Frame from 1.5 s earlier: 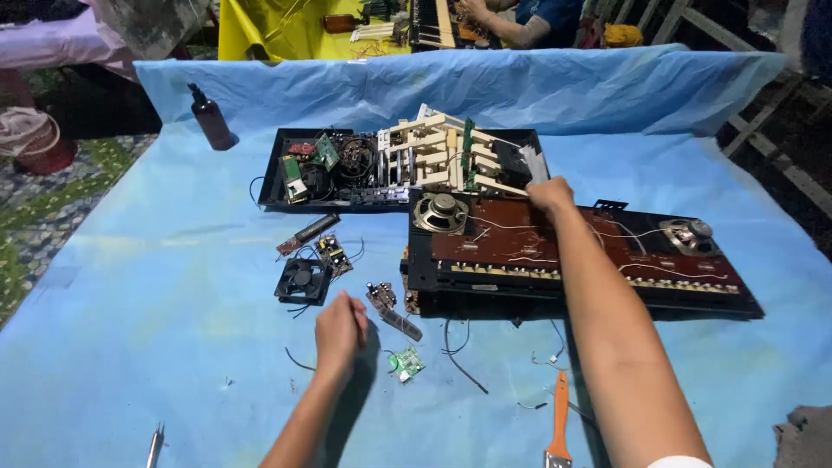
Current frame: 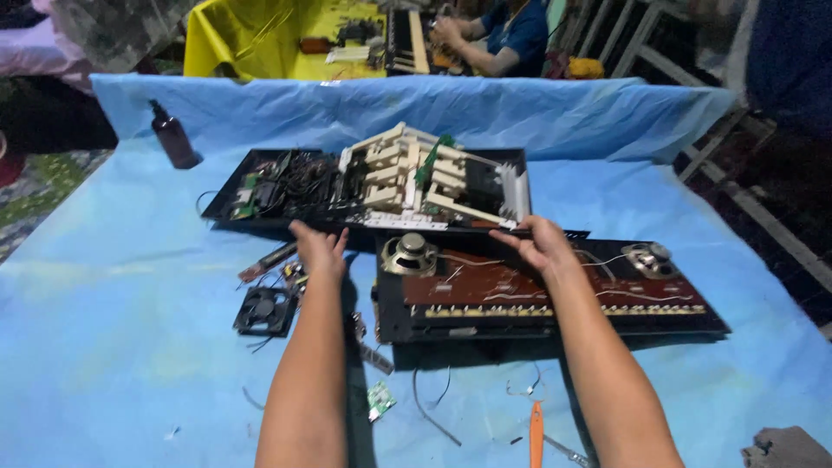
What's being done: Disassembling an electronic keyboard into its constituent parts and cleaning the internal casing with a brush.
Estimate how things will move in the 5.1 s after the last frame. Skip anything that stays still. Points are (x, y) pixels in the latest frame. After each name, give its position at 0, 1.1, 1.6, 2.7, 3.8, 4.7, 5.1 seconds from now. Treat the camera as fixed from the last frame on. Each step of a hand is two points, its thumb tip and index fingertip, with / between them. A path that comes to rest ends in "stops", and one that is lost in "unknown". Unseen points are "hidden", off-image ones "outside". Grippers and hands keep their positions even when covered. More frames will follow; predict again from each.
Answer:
black keyboard bottom casing: (370, 192) (333, 211) (319, 384) outside outside stops
keyboard top panel with speakers: (539, 286) (539, 286) (539, 286) (539, 286) (530, 279) (487, 234) (420, 188)
left hand: (290, 222)/(305, 232) (233, 262)/(250, 259) outside outside (356, 273)/(360, 304) (326, 220)/(328, 233) (265, 176)/(268, 188)
right hand: (517, 227)/(518, 217) (541, 295)/(538, 260) outside outside (606, 317)/(603, 339) (606, 281)/(604, 292) (534, 228)/(535, 238)

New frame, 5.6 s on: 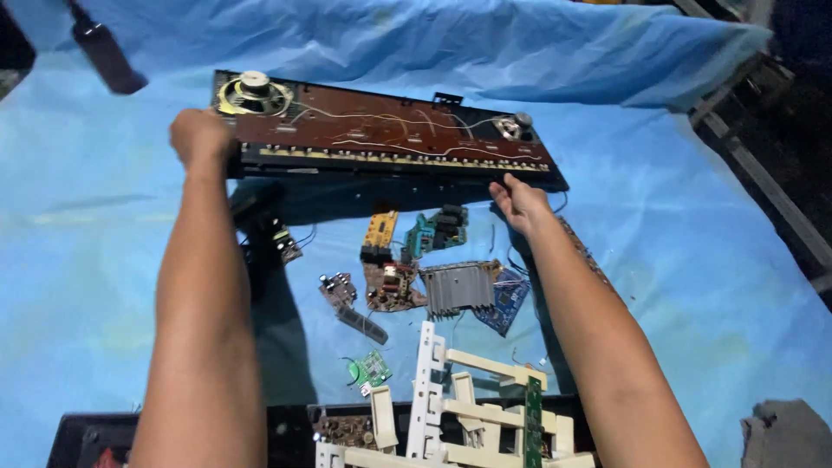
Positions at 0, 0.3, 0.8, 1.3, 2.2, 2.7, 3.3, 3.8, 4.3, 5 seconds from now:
keyboard top panel with speakers: (383, 130) (387, 142) (389, 141) (392, 160) stops
black cooling fan: hidden hidden hidden hidden (155, 290) (118, 316) (146, 322) stops
narrow brown board with dark bar: hidden hidden hidden hidden (261, 217) (239, 253) stops
yellow circuit board: (380, 233) (380, 233) (380, 233) (380, 233) (380, 233) (380, 233) (380, 233) (364, 229) (329, 269) (328, 274)
teal circuit board: (435, 231) (435, 231) (435, 231) (435, 231) (427, 234) (426, 258) (441, 250) stops
left hand: (208, 113)/(211, 125) (223, 135)/(222, 147) (232, 130)/(229, 137) (247, 154)/(217, 150) (234, 232)/(240, 223) (223, 297)/(227, 297) (273, 397)/(274, 379) (245, 402)/(226, 427) (240, 395)/(218, 434) (241, 398)/(208, 451)
right hand: (507, 175)/(508, 186) (502, 176)/(508, 185) (461, 176)/(468, 176) (435, 196)/(469, 175) (439, 234)/(437, 217) (450, 266)/(436, 246) (384, 257)/(372, 228) (385, 255)/(356, 238) (356, 289)/(331, 270) (533, 463)/(511, 403)

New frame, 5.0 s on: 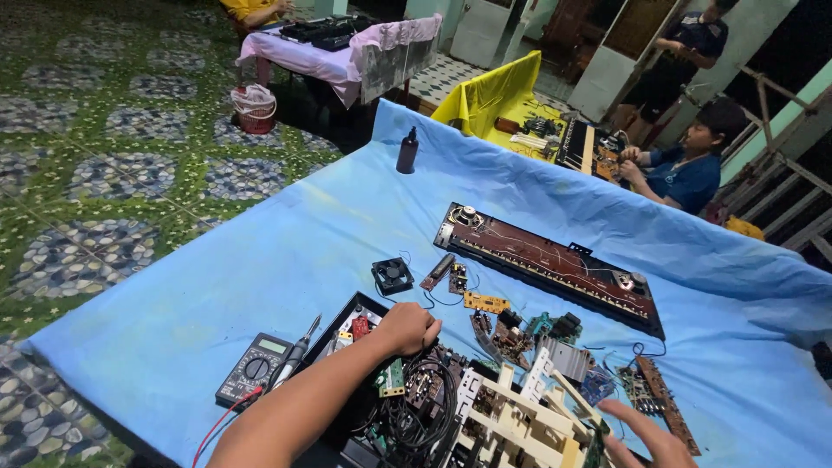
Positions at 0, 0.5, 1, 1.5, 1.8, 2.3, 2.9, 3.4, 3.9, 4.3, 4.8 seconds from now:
white key section: (562, 448) (562, 448) outside outside outside outside outside outside outside outside outside
left hand: (440, 324)/(418, 338) (441, 319)/(419, 336) (423, 372)/(429, 350) outside outside outside outside outside outside stops
right hand: (601, 432)/(595, 400) outside/(614, 463) outside outside outside outside outside outside outside outside (590, 410)/(604, 382)

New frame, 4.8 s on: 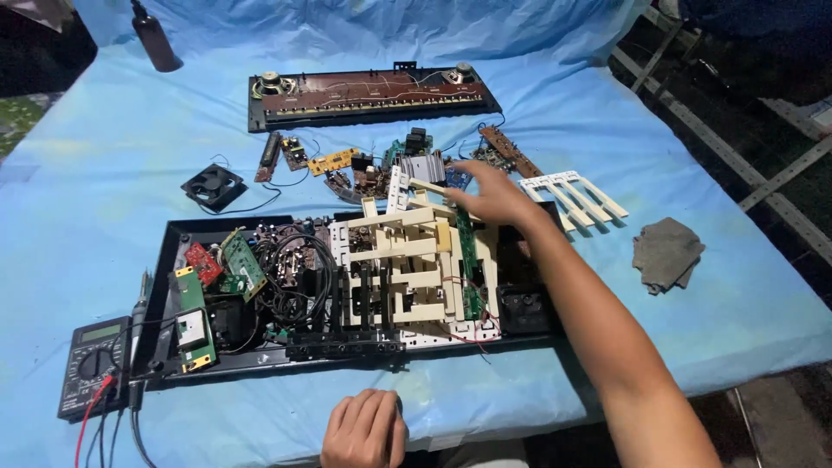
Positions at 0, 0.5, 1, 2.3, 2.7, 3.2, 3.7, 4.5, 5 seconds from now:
white key section: (424, 195) (429, 171) (562, 111) (596, 187) (607, 183) stops
white key section: (390, 266) (390, 266) (390, 266) (390, 266) (409, 275) (436, 234) (475, 203) (517, 184) (504, 204)
black key section: (354, 322) (354, 322) (354, 322) (354, 322) (354, 322) (376, 265) (413, 236) (434, 219) (446, 212)
left hand: (397, 407)/(396, 399) (399, 408)/(398, 404) (399, 408)/(396, 396) (400, 412)/(397, 396) (399, 407)/(398, 394) (398, 409)/(397, 396) (377, 389)/(355, 364) (406, 255)/(393, 274) (419, 201)/(407, 221)
right hand: (445, 193)/(451, 164) (448, 166)/(444, 158) (597, 108)/(602, 94) (556, 190)/(568, 161) (422, 245)/(422, 225) (471, 200)/(476, 182) (525, 193)/(534, 174) (584, 160)/(596, 141) (544, 179)/(549, 162)

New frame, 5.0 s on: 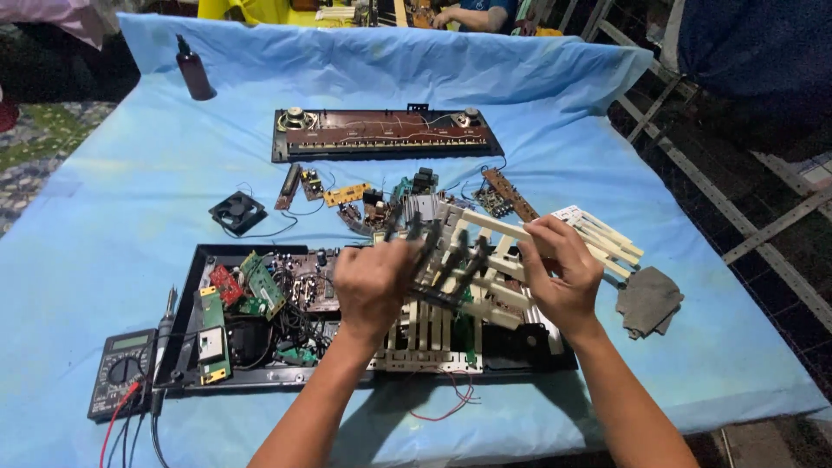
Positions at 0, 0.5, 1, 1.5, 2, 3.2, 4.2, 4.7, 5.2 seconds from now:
white key section: (484, 264) (491, 276) (589, 236) (585, 229) (562, 226) stops
black key section: (435, 266) (424, 249) (408, 280) (399, 301) (418, 300) (602, 225) (585, 218) (577, 209) (577, 209)
wide stacked white key section: (426, 335) (426, 335) (426, 335) (426, 335) (426, 335) (426, 335) (426, 335) (416, 304) (493, 242)
coiled black cable: hidden (396, 219) (365, 249) (360, 271) (382, 265) (311, 286) (284, 322) (283, 306) (283, 306)
left hand: (416, 250)/(404, 266) (398, 229)/(394, 227) (357, 262)/(351, 247) (348, 285)/(343, 268) (364, 276)/(361, 263) (301, 285)/(293, 279) (253, 311)/(220, 310) (327, 320)/(323, 327) (337, 347)/(335, 353)
right hand: (522, 240)/(527, 227) (521, 257)/(524, 243) (637, 234)/(640, 232) (613, 231)/(638, 217) (457, 308)/(453, 265) (625, 238)/(626, 239) (598, 235)/(620, 211) (423, 291)/(426, 256) (555, 201)/(552, 198)

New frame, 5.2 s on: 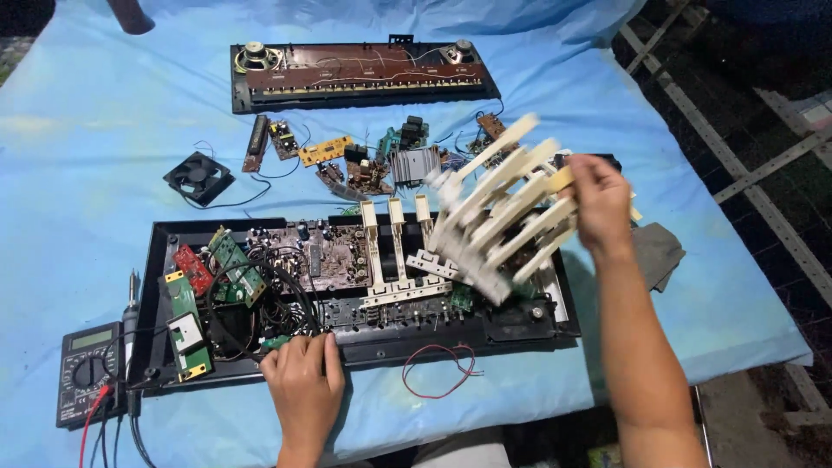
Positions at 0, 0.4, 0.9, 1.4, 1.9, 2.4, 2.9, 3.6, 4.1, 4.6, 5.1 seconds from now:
wide stacked white key section: (501, 214) (616, 150) (598, 144) (566, 132) stops
white three-key section: (435, 260) (435, 260) (435, 260) (435, 260) (435, 260) (448, 234) (457, 221) (600, 155) stops
white three-key section: (399, 254) (399, 254) (399, 254) (399, 254) (399, 254) (399, 254) (399, 254) (399, 254) (400, 242) (441, 203) (595, 117)
long green circuit strip: (462, 296) (462, 296) (462, 296) (476, 219) (440, 227) (404, 304) stops
right hand: (571, 163)/(566, 159) (672, 159)/(665, 170) (626, 176)/(640, 170) (500, 221)/(502, 204) (487, 230)/(489, 218) (440, 296)/(436, 245) (442, 276)/(443, 266) (533, 163)/(543, 143) (405, 246)/(427, 211) (458, 196)/(475, 157) (588, 121)/(607, 89)

